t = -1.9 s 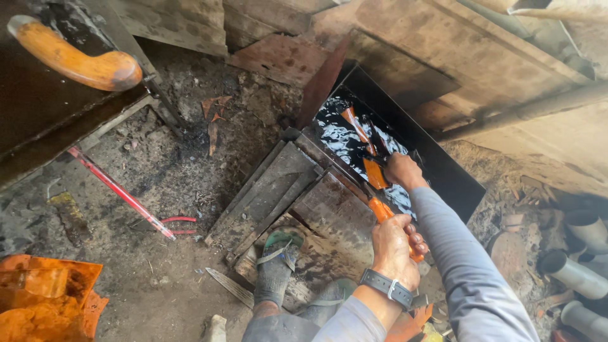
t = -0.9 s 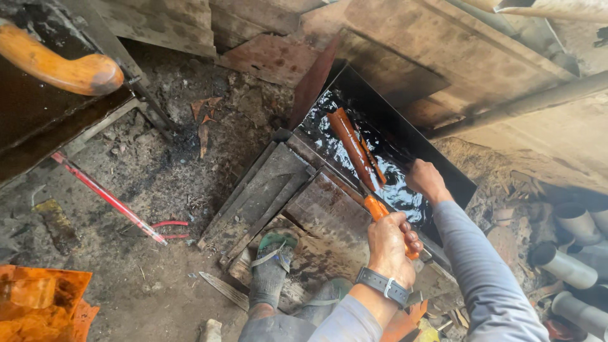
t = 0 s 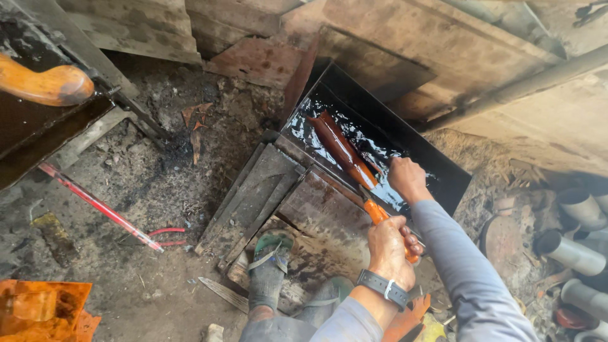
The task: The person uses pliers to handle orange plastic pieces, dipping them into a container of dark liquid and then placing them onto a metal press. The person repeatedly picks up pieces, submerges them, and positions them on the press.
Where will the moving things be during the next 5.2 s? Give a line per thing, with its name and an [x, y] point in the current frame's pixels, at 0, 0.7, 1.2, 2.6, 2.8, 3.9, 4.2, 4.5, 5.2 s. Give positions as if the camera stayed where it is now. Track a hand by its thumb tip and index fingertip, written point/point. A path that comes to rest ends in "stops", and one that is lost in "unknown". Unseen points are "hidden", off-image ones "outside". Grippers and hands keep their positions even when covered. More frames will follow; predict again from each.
black metal tongs: [384, 163] [373, 170] [396, 165] [395, 162] [387, 171] [386, 164] [401, 166] [444, 168] [397, 165]
jagged orange plastic sheet: [343, 149] [347, 146] [348, 148] [344, 148] [345, 148] [348, 150] [349, 148] [397, 148] [351, 146]
right hand: [396, 171]/[395, 170] [389, 182]/[389, 179] [409, 177]/[404, 170] [402, 179]/[402, 179] [397, 176]/[398, 179] [397, 174]/[402, 174] [422, 176]/[424, 177] [470, 184]/[471, 184] [413, 175]/[414, 178]

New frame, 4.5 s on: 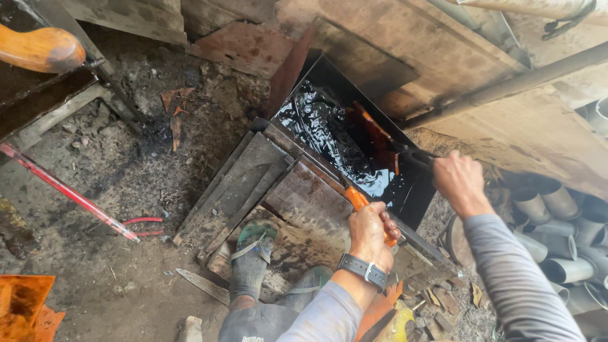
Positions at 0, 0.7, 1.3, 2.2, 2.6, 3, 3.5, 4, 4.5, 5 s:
orange-handled pliers: [357, 199] [354, 197] [353, 188] [358, 187] [358, 184] [367, 174] [361, 176] [357, 168] [376, 172] [381, 176]
black metal tongs: [420, 159] [376, 157] [386, 158] [414, 198] [420, 226] [392, 242] [405, 221] [399, 206] [442, 195] [454, 194]
jagged orange plastic sheet: [376, 138] [332, 137] [327, 136] [339, 156] [347, 160] [373, 161] [375, 166] [371, 162] [414, 161] [428, 163]
left hand: [382, 204]/[378, 209] [379, 202]/[375, 205] [375, 205]/[371, 203] [371, 202]/[368, 201] [369, 198]/[366, 200] [376, 191]/[372, 190] [359, 202]/[358, 188] [355, 194]/[355, 177] [378, 189]/[376, 184] [382, 192]/[383, 187]
right hand: [444, 173]/[444, 173] [391, 167]/[392, 169] [404, 170]/[405, 169] [440, 215]/[446, 212] [453, 273]/[448, 243] [389, 266]/[379, 248] [403, 242]/[393, 224] [389, 226]/[383, 215] [419, 219]/[415, 208] [427, 221]/[423, 212]

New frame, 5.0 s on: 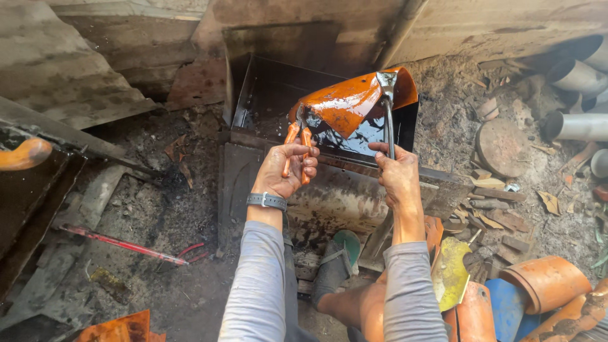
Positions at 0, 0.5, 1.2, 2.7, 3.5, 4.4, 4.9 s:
orange-handled pliers: [299, 134] [298, 136] [287, 141] outside outside outside [75, 307]
black metal tongs: [389, 116] [390, 116] [396, 130] [83, 264] [142, 258] [112, 272] [154, 241]
jagged orange plastic sheet: [353, 100] [354, 98] [316, 124] outside [46, 341] outside [1, 320]
left hand: [306, 148]/[309, 143] [306, 148]/[309, 141] [308, 156]/[302, 151] outside outside outside [102, 300]/[95, 299]
right hand: [376, 153]/[370, 146] [378, 153]/[371, 146] [388, 161]/[383, 152] [127, 265]/[124, 271] [185, 260]/[176, 263] [143, 272]/[138, 276] [180, 253]/[176, 254]

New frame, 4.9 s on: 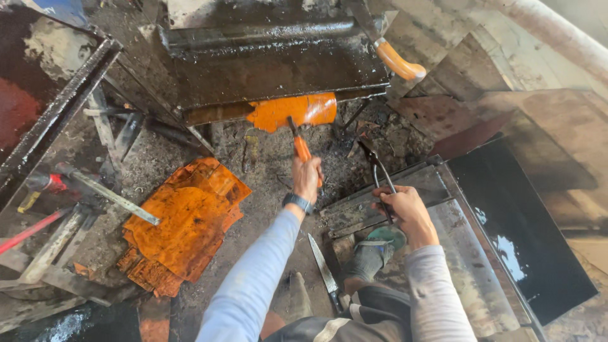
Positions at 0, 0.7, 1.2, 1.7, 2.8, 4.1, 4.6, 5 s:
orange-handled pliers: [301, 146] [295, 155] [273, 235] [281, 238] [279, 93] [256, 100] stops
black metal tongs: [379, 173] [354, 161] [319, 132] [316, 127] [294, 97] [271, 99] stops
jagged orange plastic sheet: [293, 111] [298, 95] [293, 89] [281, 93] hidden hidden hidden hidden
red lever rod: [296, 148] [296, 148] [296, 148] [296, 148] [296, 148] [303, 94] stops
left hand: [317, 161]/[311, 155] [303, 172]/[299, 164] [281, 252]/[278, 237] [289, 257]/[285, 239] [309, 101]/[292, 88] [286, 105]/[266, 91] stops
right hand: [382, 196]/[374, 192] [359, 187]/[350, 182] [327, 161]/[320, 155] [326, 157]/[318, 151] [337, 152]/[333, 153] [313, 132]/[300, 138] [315, 130]/[301, 135] [324, 136]/[309, 141]

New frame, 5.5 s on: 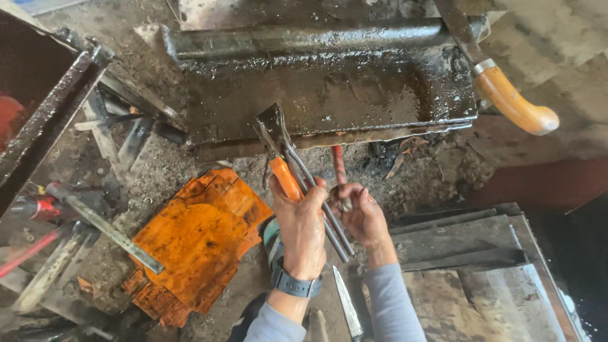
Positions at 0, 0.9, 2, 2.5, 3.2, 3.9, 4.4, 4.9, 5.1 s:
orange-handled pliers: [284, 175] [283, 177] [280, 186] [280, 191] [287, 195] [293, 188] [305, 192] outside outside
black metal tongs: [302, 174] [302, 177] [298, 185] [295, 190] [303, 186] [307, 187] [323, 193] outside outside
red lever rod: [339, 170] [337, 175] [327, 182] [340, 180] [332, 190] [344, 189] [339, 189] [357, 204] [357, 204]
left hand: [319, 189]/[297, 168] [319, 186]/[295, 166] [316, 199]/[289, 181] [314, 196]/[290, 181] [324, 200]/[303, 188] [322, 199]/[298, 182] [337, 197]/[318, 180] outside outside
right hand: [352, 197]/[336, 202] [350, 208]/[338, 210] [321, 212]/[331, 208] [343, 200]/[345, 195] [332, 204]/[327, 213] [337, 219]/[347, 212] [337, 209]/[355, 194] outside outside

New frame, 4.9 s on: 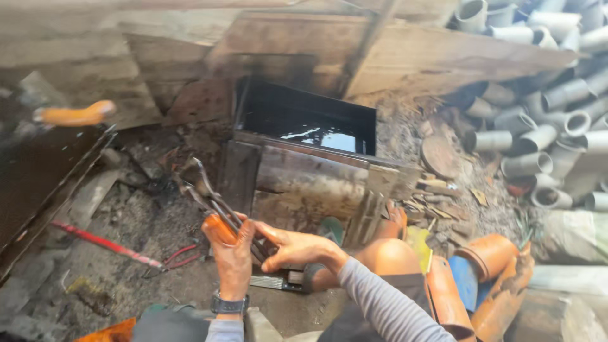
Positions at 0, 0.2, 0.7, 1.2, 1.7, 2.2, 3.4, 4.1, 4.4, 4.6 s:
orange-handled pliers: [219, 228] [288, 224] [441, 212] [434, 242] [436, 240] [440, 252] [441, 260] [441, 261] stops
black metal tongs: [231, 218] [294, 210] [453, 221] [443, 243] [454, 244] [458, 262] [444, 274] [445, 276] [448, 277] [450, 281]
left hand: [249, 222]/[230, 217] [309, 222]/[297, 215] [455, 227]/[443, 213] [450, 257]/[440, 243] [447, 258]/[443, 251] [445, 273]/[443, 259] [450, 282]/[442, 266] [451, 283]/[443, 267] [453, 284]/[445, 269] [456, 285]/[447, 270]
right hand: [258, 263]/[244, 220] [304, 245]/[295, 224] [444, 245]/[446, 235] [444, 270]/[451, 264] [459, 280]/[469, 271] [450, 304]/[468, 289] outside outside outside [429, 328]/[431, 329]

